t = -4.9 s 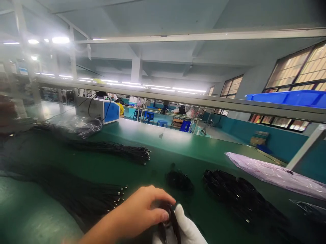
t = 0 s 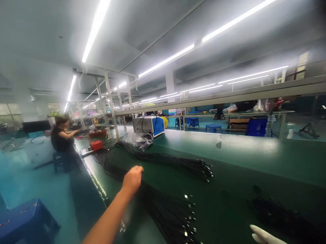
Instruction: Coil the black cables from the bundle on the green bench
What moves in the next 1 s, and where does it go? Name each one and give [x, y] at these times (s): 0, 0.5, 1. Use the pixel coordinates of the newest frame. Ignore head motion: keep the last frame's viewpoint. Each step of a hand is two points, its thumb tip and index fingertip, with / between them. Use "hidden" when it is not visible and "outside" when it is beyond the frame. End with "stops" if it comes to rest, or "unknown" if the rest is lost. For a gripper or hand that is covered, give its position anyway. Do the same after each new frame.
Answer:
black cable: [142, 175] [179, 176] outside
left hand: [145, 176]/[144, 172] [175, 167]/[180, 164] outside

